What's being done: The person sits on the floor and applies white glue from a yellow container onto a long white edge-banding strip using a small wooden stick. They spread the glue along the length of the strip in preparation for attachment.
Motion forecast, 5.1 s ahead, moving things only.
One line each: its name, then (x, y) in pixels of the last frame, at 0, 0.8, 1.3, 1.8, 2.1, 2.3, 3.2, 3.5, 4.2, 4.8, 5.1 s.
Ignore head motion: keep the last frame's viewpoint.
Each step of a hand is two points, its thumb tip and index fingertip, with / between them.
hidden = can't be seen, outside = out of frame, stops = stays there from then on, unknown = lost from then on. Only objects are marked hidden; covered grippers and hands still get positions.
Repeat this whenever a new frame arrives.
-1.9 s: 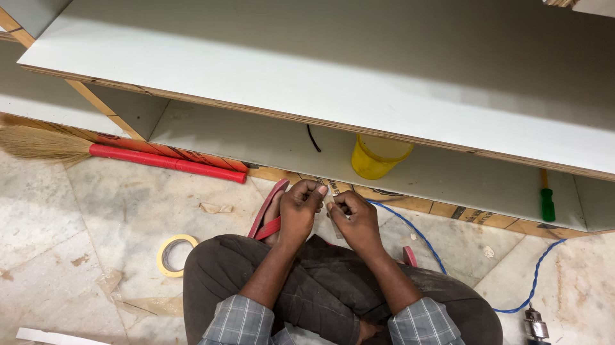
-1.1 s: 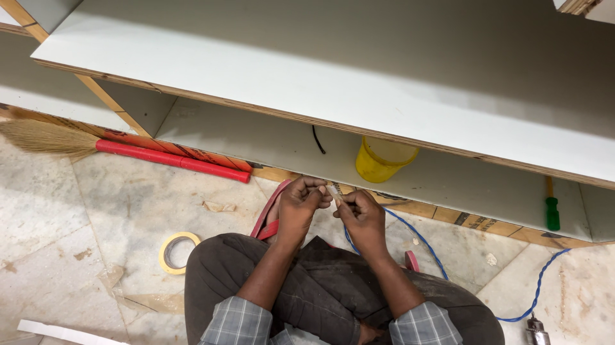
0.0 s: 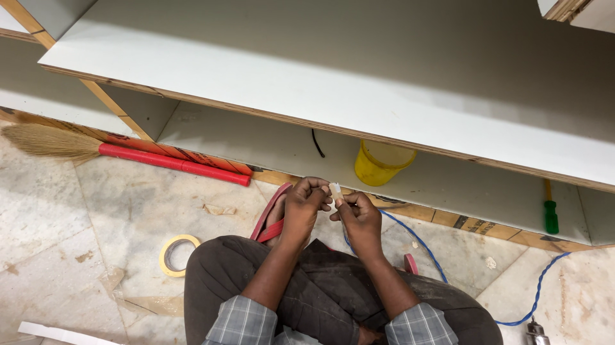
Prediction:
small wooden stick: (337, 196) (335, 196) (338, 194) (332, 199) (351, 195) (347, 196) (384, 217) (610, 340) outside (492, 307) (460, 265)
long white edge-banding strip: (65, 334) (65, 334) (65, 334) (65, 334) (65, 334) (65, 334) (65, 334) outside (367, 291) (358, 333) (449, 309)
left hand: (324, 190)/(327, 188) (318, 194)/(321, 195) (331, 189)/(332, 190) (323, 194)/(321, 199) (318, 196)/(316, 211) (323, 195)/(321, 192) (341, 254)/(346, 268) outside (315, 274)/(328, 251) (289, 286)/(306, 255) (379, 285)/(404, 269)
right hand: (338, 201)/(340, 202) (336, 203)/(339, 204) (339, 202)/(344, 203) (335, 208)/(339, 205) (353, 194)/(349, 196) (350, 196)/(346, 198) (382, 222)/(392, 223) (599, 335)/(602, 328) outside (473, 287)/(465, 271) (461, 242)/(441, 233)

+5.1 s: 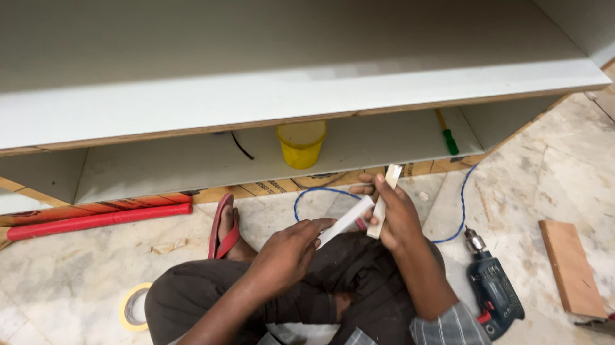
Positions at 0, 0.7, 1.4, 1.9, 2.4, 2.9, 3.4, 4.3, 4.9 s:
small wooden stick: (383, 199) (359, 138) (418, 195) (418, 216) (421, 235) (421, 238) (414, 264) (442, 218) (436, 215)
yellow glue container: (302, 144) (322, 145) (364, 201) stops
long white edge-banding strip: (332, 231) (221, 225) (195, 207) (212, 227) (215, 256) (257, 250) (264, 246) (228, 245) (236, 247)
left hand: (317, 244)/(332, 221) (292, 214)/(315, 183) (322, 206)/(338, 192) (317, 217)/(332, 200) (331, 233)/(335, 213) (343, 224)/(352, 204) (345, 225)/(348, 216) (172, 222)/(168, 213) (186, 226)/(170, 199)
right hand: (377, 179)/(361, 180) (343, 143)/(343, 145) (399, 197)/(410, 194) (382, 204)/(395, 197) (391, 220)/(404, 216) (395, 218)/(402, 220) (375, 247)/(392, 236) (467, 201)/(451, 189) (447, 203)/(431, 192)

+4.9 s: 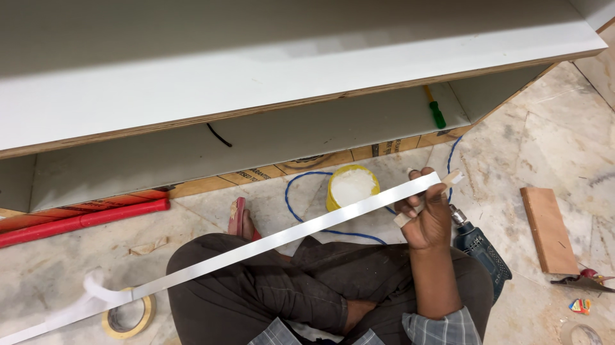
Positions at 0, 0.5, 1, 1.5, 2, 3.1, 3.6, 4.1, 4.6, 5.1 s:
small wooden stick: (432, 196) (420, 193) (412, 193) (413, 188) (412, 190) (408, 190) (405, 190) (409, 185) (403, 199) (384, 186)
long white edge-banding strip: (226, 259) (233, 258) (231, 259) (235, 254) (231, 256) (230, 262) (239, 254) (232, 250) (219, 218) (220, 218)
left hand: (164, 237)/(140, 210) (260, 259)/(234, 207) (337, 228)/(340, 213) (341, 228)/(344, 218) (351, 268)/(341, 256) (327, 235)/(327, 196) (315, 312)/(325, 287) (309, 225)/(306, 203) (294, 185)/(288, 164) (293, 191)/(288, 168)
right hand: (444, 184)/(426, 173) (424, 185)/(406, 173) (414, 187)/(397, 175) (412, 187)/(393, 176) (411, 188)/(393, 176) (403, 188)/(387, 179) (403, 183)/(386, 173) (401, 182)/(384, 169) (425, 179)/(389, 178) (371, 195)/(376, 177)

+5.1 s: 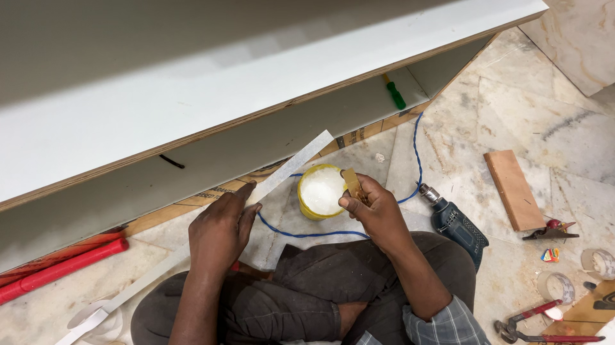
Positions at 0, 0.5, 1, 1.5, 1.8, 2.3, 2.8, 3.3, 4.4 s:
small wooden stick: (353, 187) (350, 186) (329, 189) (320, 197) (336, 191) (364, 193) (337, 173) (321, 190) (350, 177)
left hand: (259, 208)/(250, 185) (258, 207)/(249, 185) (261, 206)/(249, 187) (263, 208)/(252, 189) (265, 210)/(255, 189) (267, 210)/(258, 191) (267, 212)/(258, 193) (267, 210)/(256, 194) (281, 203)/(275, 181)
right hand: (340, 199)/(343, 178) (341, 200)/(343, 175) (340, 187)/(329, 183) (327, 192)/(326, 192) (344, 190)/(343, 186) (372, 193)/(368, 193) (336, 189)/(341, 178) (319, 202)/(322, 191) (351, 196)/(353, 181)

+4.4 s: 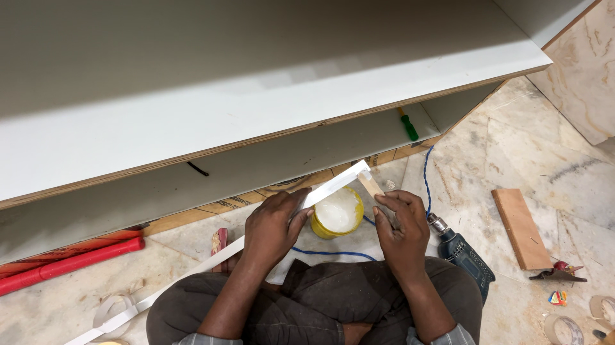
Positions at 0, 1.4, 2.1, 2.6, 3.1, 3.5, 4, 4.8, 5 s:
small wooden stick: (375, 193) (390, 176) (383, 181) (389, 190) (373, 190) (370, 196) (358, 197) (356, 188) (340, 195)
right hand: (375, 210)/(378, 197) (393, 193)/(393, 180) (387, 199)/(386, 186) (382, 203)/(388, 186) (375, 211)/(376, 195) (371, 210)/(372, 194) (355, 211)/(359, 194) (353, 203)/(357, 186) (341, 210)/(344, 192)

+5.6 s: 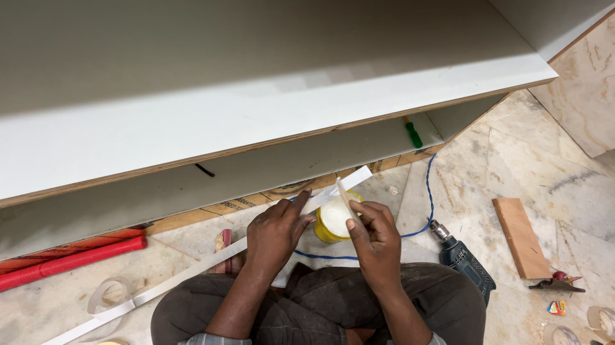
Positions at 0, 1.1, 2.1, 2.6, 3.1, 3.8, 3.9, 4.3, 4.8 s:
small wooden stick: (350, 205) (350, 205) (362, 203) (342, 208) (340, 227) (331, 212) (333, 210) (338, 216) (345, 206)
left hand: (313, 221)/(305, 192) (309, 220)/(306, 203) (300, 218)/(300, 196) (302, 218)/(299, 201) (305, 217)/(302, 196) (302, 219)/(298, 198) (298, 221)/(297, 197) (301, 216)/(300, 193) (305, 218)/(295, 205)
right hand: (349, 223)/(351, 206) (347, 219)/(350, 204) (358, 215)/(361, 202) (341, 222)/(344, 208) (339, 237)/(340, 223) (331, 227)/(334, 213) (333, 225)/(336, 211) (337, 230)/(341, 216) (341, 217)/(346, 203)

